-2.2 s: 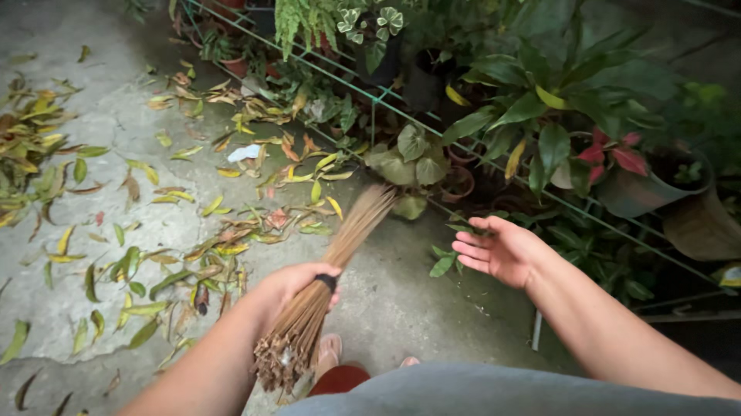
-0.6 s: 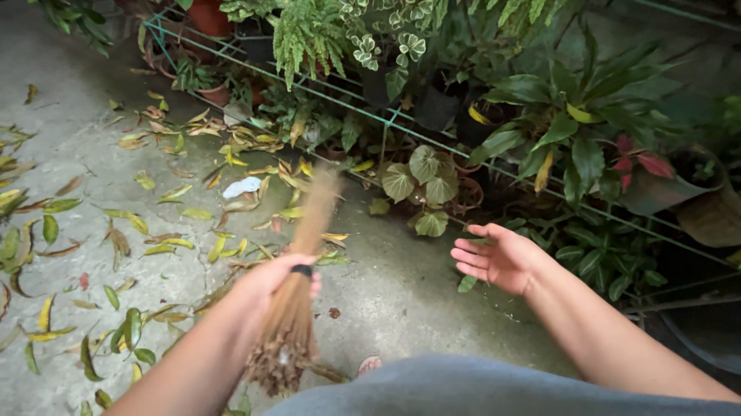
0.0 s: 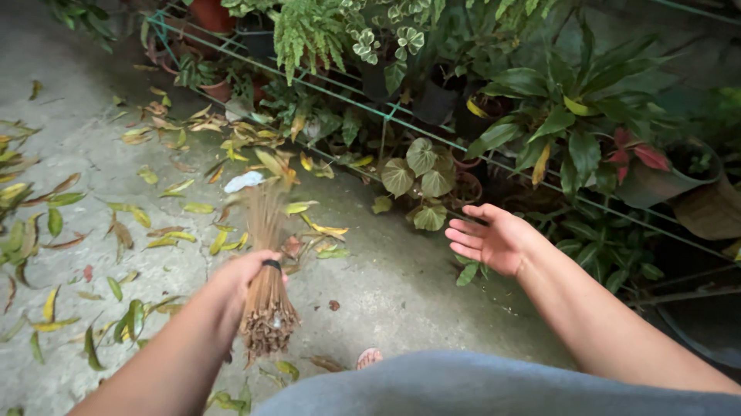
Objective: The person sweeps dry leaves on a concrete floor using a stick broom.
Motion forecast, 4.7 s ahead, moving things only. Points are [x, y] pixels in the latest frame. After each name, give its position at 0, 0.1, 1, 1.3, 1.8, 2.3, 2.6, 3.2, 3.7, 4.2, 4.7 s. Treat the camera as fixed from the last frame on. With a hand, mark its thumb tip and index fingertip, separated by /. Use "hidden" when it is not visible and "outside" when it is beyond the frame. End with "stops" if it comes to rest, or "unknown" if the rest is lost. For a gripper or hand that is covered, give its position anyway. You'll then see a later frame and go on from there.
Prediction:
brown stick broom: [269, 277] [263, 282] [243, 381] outside outside outside outside outside outside outside outside
left hand: [278, 256]/[279, 266] [274, 259]/[277, 271] [270, 353]/[271, 372] outside outside outside outside outside outside outside outside
right hand: [476, 210]/[463, 210] [478, 214]/[466, 216] [545, 316]/[528, 311] [529, 320]/[512, 315] [546, 343]/[532, 335] [499, 365]/[487, 361] [468, 394]/[459, 388] outside outside outside outside

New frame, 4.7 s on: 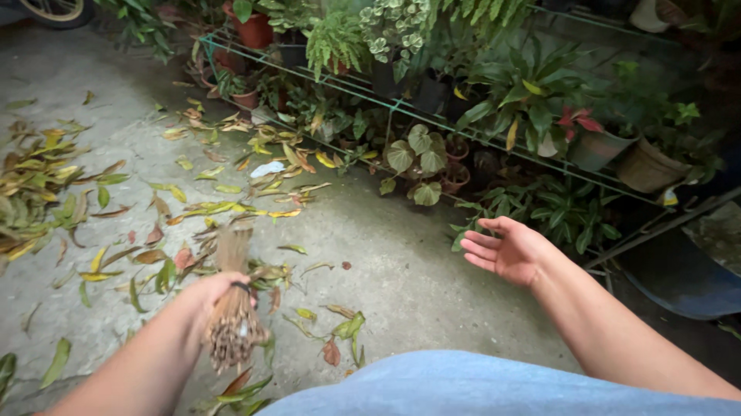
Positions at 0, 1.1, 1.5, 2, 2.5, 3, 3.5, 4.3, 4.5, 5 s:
brown stick broom: [234, 300] [239, 314] [264, 347] [241, 305] [263, 325] [289, 282] [372, 299] [411, 298] [389, 272] [425, 252]
left hand: [249, 280]/[255, 295] [253, 296]/[259, 314] [277, 331]/[279, 346] [259, 281]/[260, 289] [271, 311]/[276, 325] [302, 245]/[307, 263] [375, 270]/[383, 279] [290, 252]/[297, 257] [301, 253]/[307, 257] [322, 241]/[326, 246]
right hand: [489, 221]/[479, 223] [465, 228]/[459, 231] [468, 226]/[460, 229] [475, 238]/[466, 241] [482, 237]/[474, 240] [385, 242]/[383, 248] [366, 274]/[355, 282] [395, 297]/[397, 302] [384, 275]/[387, 278] [418, 258]/[421, 265]

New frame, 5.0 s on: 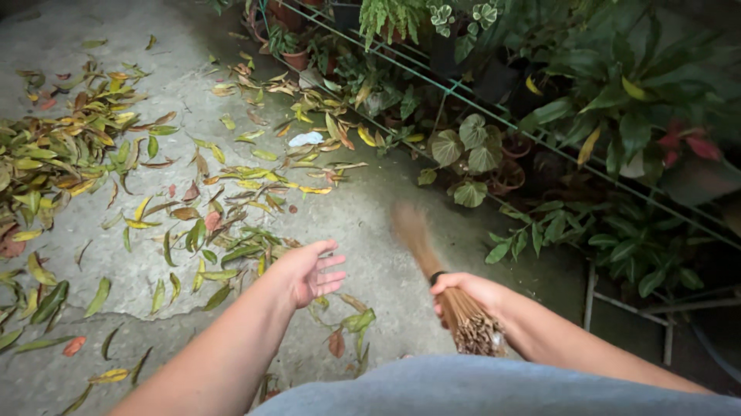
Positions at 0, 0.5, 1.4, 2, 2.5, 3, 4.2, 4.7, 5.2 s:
brown stick broom: [443, 285] [470, 247] [430, 178] [418, 132] [433, 117] [452, 95] [457, 98] [441, 97] [407, 123]
white paper scrap: [306, 139] [306, 139] [306, 139] [306, 139] [306, 139] [306, 139] [329, 101] [325, 104] [319, 107]
left hand: [333, 244]/[338, 247] [350, 227]/[355, 231] [342, 188]/[343, 195] [355, 150]/[357, 159] [362, 141]/[362, 152] [364, 101]/[367, 112] [360, 110]/[362, 117] [342, 117]/[346, 127] [326, 130]/[332, 138]
right hand: [434, 292]/[436, 299] [468, 257]/[467, 257] [423, 178]/[428, 186] [411, 137]/[414, 146] [431, 122]/[432, 127] [454, 96]/[454, 101] [461, 99]/[460, 108] [445, 96]/[444, 104] [408, 123]/[411, 132]

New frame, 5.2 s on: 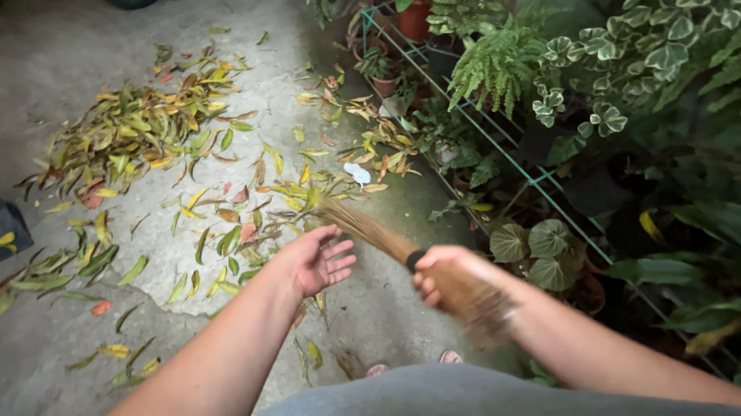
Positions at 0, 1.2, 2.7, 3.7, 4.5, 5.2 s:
brown stick broom: [421, 266] [436, 269] [449, 205] [466, 188] [432, 146] [424, 155]
white paper scrap: [358, 173] [358, 173] [355, 155] [325, 167] stops
left hand: [334, 227]/[341, 233] [338, 223]/[345, 227] [356, 194]/[360, 200] [357, 172]/[363, 179] [325, 129]/[332, 136] [333, 120]/[340, 128]
right hand: [422, 267]/[422, 278] [420, 261]/[423, 276] [456, 213]/[457, 221] [465, 194]/[465, 203] [425, 153]/[427, 163] [430, 164]/[431, 171]

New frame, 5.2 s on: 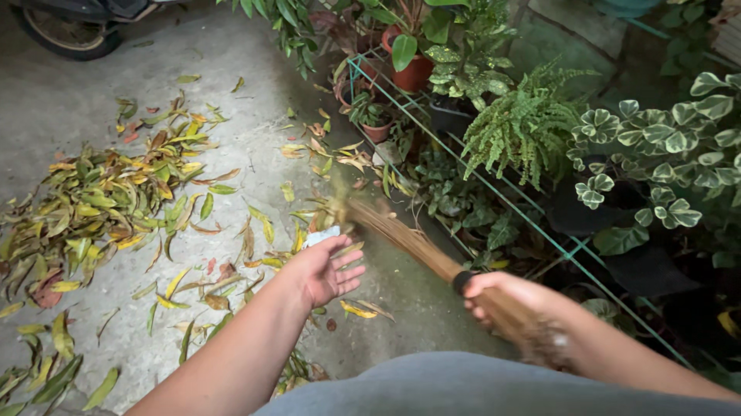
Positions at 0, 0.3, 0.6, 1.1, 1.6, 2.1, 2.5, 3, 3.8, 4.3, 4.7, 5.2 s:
brown stick broom: [461, 281] [495, 286] [487, 295] [527, 348] [539, 369] [565, 399] outside outside outside outside outside outside
left hand: [344, 239]/[352, 242] [346, 242]/[353, 244] [363, 243]/[370, 245] [377, 248]/[385, 251] [380, 269]/[388, 272] [394, 331]/[401, 332] [396, 381]/[401, 383] outside/[376, 412] outside outside outside outside
right hand: [471, 295]/[471, 300] [501, 299]/[499, 302] [493, 311]/[494, 316] [527, 366]/[522, 378] [550, 392]/[545, 390] [581, 413]/outside outside outside outside outside outside outside

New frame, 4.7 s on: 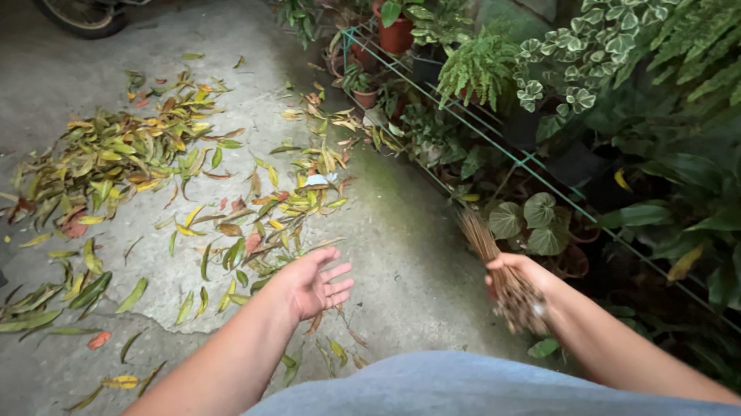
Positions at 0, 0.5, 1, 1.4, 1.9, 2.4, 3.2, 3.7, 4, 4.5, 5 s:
brown stick broom: [499, 270] [510, 269] [485, 232] [479, 209] [500, 160] [421, 135] [433, 100] [433, 105] [446, 95] [435, 89] [417, 114]
left hand: [333, 252]/[340, 255] [358, 233]/[364, 238] [380, 220]/[383, 225] [372, 199]/[377, 204] [362, 144]/[364, 150] [352, 119]/[358, 126] [328, 112]/[333, 117] [347, 97]/[352, 105] [350, 96]/[355, 102] [350, 97]/[355, 103] [347, 101]/[351, 108]
right hand: [490, 262]/[490, 271] [515, 278]/[513, 288] [487, 238]/[486, 245] [478, 215]/[476, 221] [497, 163]/[498, 172] [424, 136]/[427, 143] [437, 103]/[440, 111] [430, 106]/[433, 115] [448, 98]/[450, 105] [443, 91]/[445, 100] [416, 117]/[415, 122]

